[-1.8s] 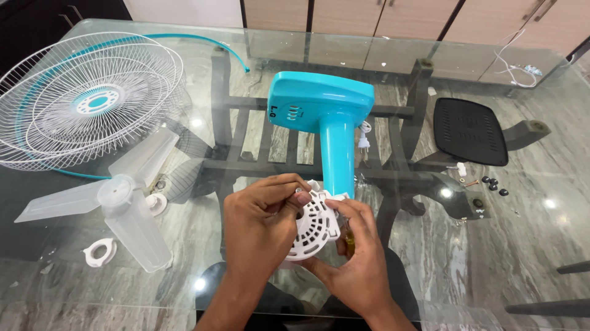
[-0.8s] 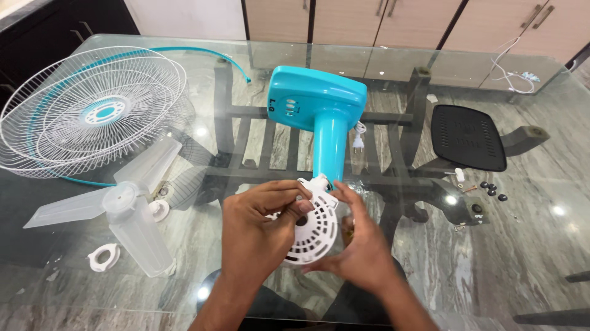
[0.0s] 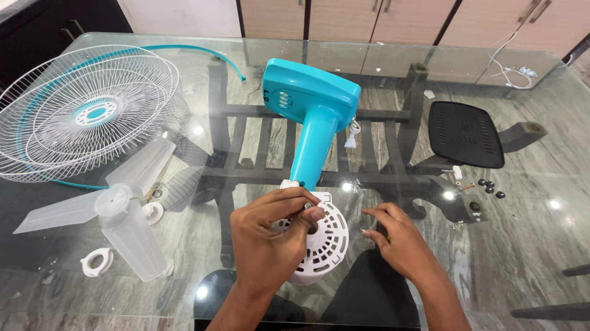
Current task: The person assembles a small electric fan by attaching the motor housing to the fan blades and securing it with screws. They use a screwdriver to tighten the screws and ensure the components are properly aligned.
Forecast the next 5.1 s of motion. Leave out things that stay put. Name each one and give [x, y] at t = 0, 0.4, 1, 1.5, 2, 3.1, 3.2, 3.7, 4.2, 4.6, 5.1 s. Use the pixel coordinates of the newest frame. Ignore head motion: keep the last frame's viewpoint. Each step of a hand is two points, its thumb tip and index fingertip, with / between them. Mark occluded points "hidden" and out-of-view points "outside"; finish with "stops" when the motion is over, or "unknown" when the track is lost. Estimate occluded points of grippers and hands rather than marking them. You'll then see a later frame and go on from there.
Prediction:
white fan motor housing: [315, 239] [319, 235] [323, 232] [327, 231] [337, 224] [333, 235] [333, 236] [333, 231] [336, 227] [334, 229] [336, 223]
yellow screwdriver: [381, 233] [404, 239] [404, 239] [404, 239] [404, 239] [404, 239] [404, 239] [404, 239] hidden hidden hidden
left hand: [320, 207]/[316, 199] [319, 206]/[317, 198] [328, 203]/[329, 191] [333, 201]/[329, 191] [342, 201]/[339, 191] [349, 205]/[342, 200] [347, 203]/[341, 201] [327, 205]/[324, 184] [352, 276]/[298, 205] [348, 275]/[302, 207] [349, 270]/[323, 221]
right hand: [363, 232]/[363, 207] [314, 300]/[357, 196] [296, 276]/[334, 206] [318, 287]/[327, 198] [324, 258]/[329, 209] [334, 226]/[335, 211] [335, 227]/[335, 211] [327, 219]/[332, 211] [335, 218]/[337, 209] [334, 216]/[337, 208] [341, 213]/[344, 205]

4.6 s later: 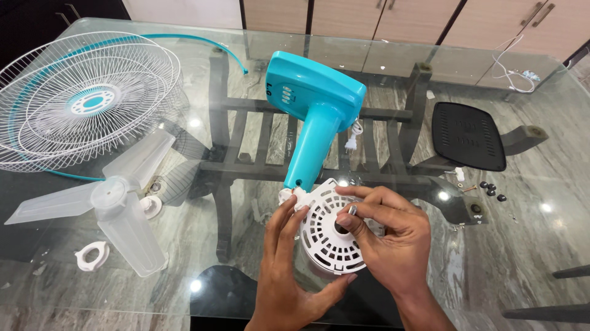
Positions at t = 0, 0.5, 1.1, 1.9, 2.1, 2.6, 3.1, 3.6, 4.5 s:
white fan motor housing: [336, 231] [338, 225] [345, 231] [343, 229] [342, 230] [343, 229] [343, 228] [350, 225] [365, 221]
left hand: [349, 277]/[304, 207] [349, 272]/[325, 222] [347, 270]/[326, 222] [359, 286]/[317, 210] [355, 274]/[319, 215] [341, 265]/[334, 238] [338, 257]/[335, 236] [352, 265]/[320, 209] [333, 237]/[332, 219]
right hand: [336, 218]/[340, 209] [344, 214]/[347, 206] [349, 214]/[351, 207] [348, 209]/[349, 200] [345, 208]/[347, 201] [343, 210]/[346, 201] [343, 209]/[347, 202] [348, 208]/[349, 200] [364, 198]/[364, 191]

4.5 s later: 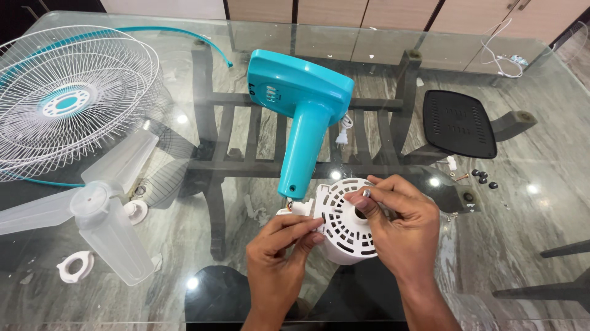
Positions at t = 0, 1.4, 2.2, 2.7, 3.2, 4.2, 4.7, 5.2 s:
left hand: [322, 237]/[319, 218] [322, 223]/[313, 184] [317, 234]/[316, 189] [319, 231]/[313, 197] [323, 232]/[314, 201] [319, 204]/[326, 198] stops
right hand: [352, 196]/[351, 188] [358, 199]/[357, 196] [357, 202]/[355, 197] [355, 202]/[354, 197] [354, 204]/[353, 198] [360, 196]/[359, 190] stops

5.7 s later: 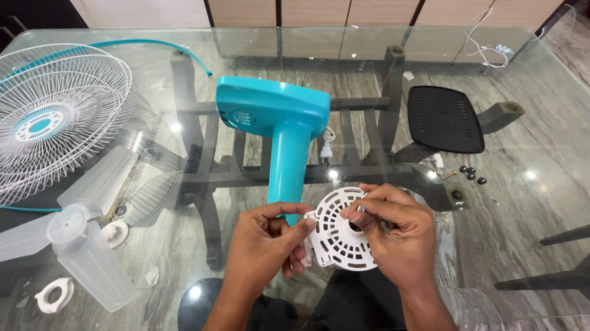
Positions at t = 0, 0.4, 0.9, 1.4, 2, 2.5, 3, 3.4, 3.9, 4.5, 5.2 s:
white fan motor housing: [348, 228] [346, 226] [352, 224] [354, 219] [353, 214] stops
teal fan base and stand: [282, 129] [284, 128] [282, 127] [283, 133] [285, 149] [284, 150] [283, 148] [285, 145] [285, 148] [284, 156] [284, 156]
left hand: [311, 221]/[311, 215] [307, 216]/[309, 217] [318, 217]/[311, 210] [363, 234]/[329, 193] [342, 191]/[337, 170] [338, 185]/[339, 176] [340, 181]/[339, 177] [345, 211]/[352, 190] [364, 241]/[335, 177] [360, 280]/[310, 203] [359, 282]/[302, 222]
right hand: [346, 211]/[347, 206] [344, 210]/[344, 204] [352, 209]/[351, 203] [357, 203]/[360, 198] [361, 203]/[362, 194] [354, 206]/[358, 199] [359, 198]/[359, 190] [358, 193]/[354, 188] [355, 190]/[353, 186] [357, 196]/[351, 187] [355, 202]/[351, 193]

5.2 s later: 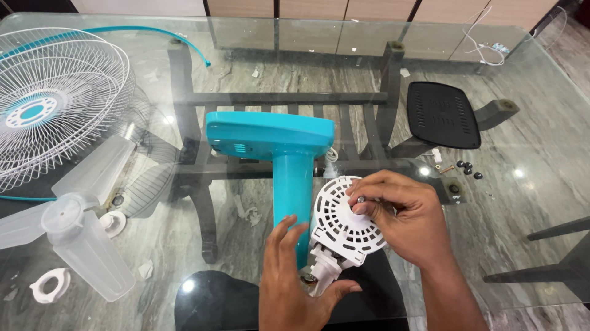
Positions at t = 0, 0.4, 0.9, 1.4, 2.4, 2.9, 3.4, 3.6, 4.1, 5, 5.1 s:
white fan motor housing: [348, 221] [345, 223] [346, 221] [355, 224] [355, 223] [358, 224] [360, 227] [362, 226] [360, 226] [363, 228] [364, 227]
yellow screwdriver: hidden hidden hidden [402, 241] [447, 303] [410, 301] [405, 295] [402, 289] [401, 296] [407, 283] [408, 284]
left hand: [358, 288]/[301, 226] [353, 304]/[307, 265] [349, 285]/[294, 240] [358, 258]/[319, 213] [357, 256]/[318, 220] [356, 255]/[319, 216] [364, 259]/[328, 214] [362, 259]/[330, 217] [358, 256]/[329, 217] [362, 263]/[330, 218] [363, 263]/[329, 218]
right hand: [355, 207]/[351, 198] [347, 217]/[345, 202] [344, 216]/[342, 199] [417, 191]/[417, 178] [423, 289]/[420, 269] [397, 300]/[396, 275] [406, 309]/[398, 300] [405, 311]/[396, 285] [402, 313]/[397, 296] [408, 300]/[400, 281] [411, 303]/[406, 283]

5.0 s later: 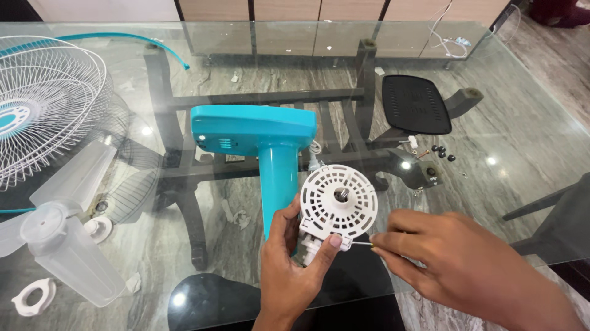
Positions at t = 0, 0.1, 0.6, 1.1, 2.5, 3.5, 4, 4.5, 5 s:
yellow screwdriver: [378, 246] [380, 247] [375, 255] [379, 242] [374, 257] [380, 234] [367, 220] [394, 210] [395, 221]
left hand: [338, 235]/[306, 198] [339, 235]/[306, 198] [343, 245]/[313, 204] [348, 242]/[308, 198] [337, 228]/[298, 198] [342, 232]/[312, 199] [342, 231]/[313, 204] [325, 230]/[302, 198] [322, 218]/[302, 194]
right hand: [382, 264]/[374, 248] [385, 267]/[380, 250] [373, 270]/[371, 252] [368, 258]/[368, 252] [380, 271]/[378, 254] [365, 250]/[366, 236] [361, 225]/[360, 202] [410, 203]/[401, 185] [398, 219]/[398, 201]

